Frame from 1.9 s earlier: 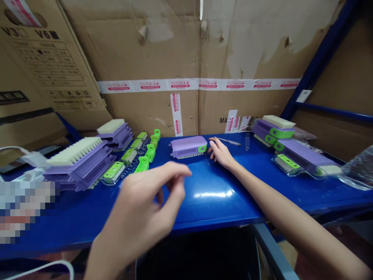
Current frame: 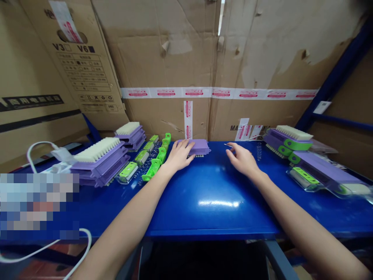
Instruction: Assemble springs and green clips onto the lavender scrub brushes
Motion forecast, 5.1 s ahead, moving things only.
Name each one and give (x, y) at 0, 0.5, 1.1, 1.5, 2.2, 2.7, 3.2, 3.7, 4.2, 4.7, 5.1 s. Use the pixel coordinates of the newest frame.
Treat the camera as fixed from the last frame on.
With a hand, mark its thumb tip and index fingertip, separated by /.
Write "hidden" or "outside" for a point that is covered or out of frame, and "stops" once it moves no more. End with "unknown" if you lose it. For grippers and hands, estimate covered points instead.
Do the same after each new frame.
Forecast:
green and clear plastic clip piece: (305, 179) hidden hidden hidden (236, 158) (237, 158) (237, 158) (239, 158) (238, 157) (240, 156) (241, 155)
right hand: (228, 150)/(227, 144) (280, 167)/(288, 169) (235, 159)/(235, 152) (228, 152)/(228, 148) (232, 151)/(233, 148) (236, 151)/(235, 145) (233, 152)/(235, 146) (233, 153)/(235, 145) (235, 153)/(236, 146) (242, 148)/(242, 143) (239, 150)/(241, 145)

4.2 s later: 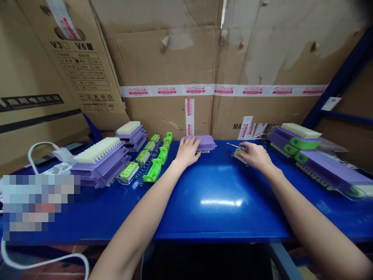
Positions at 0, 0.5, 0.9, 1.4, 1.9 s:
right hand: (238, 152)/(239, 145) (245, 148)/(245, 142) (243, 149)/(245, 144) (243, 149)/(247, 143) (238, 146)/(236, 140)

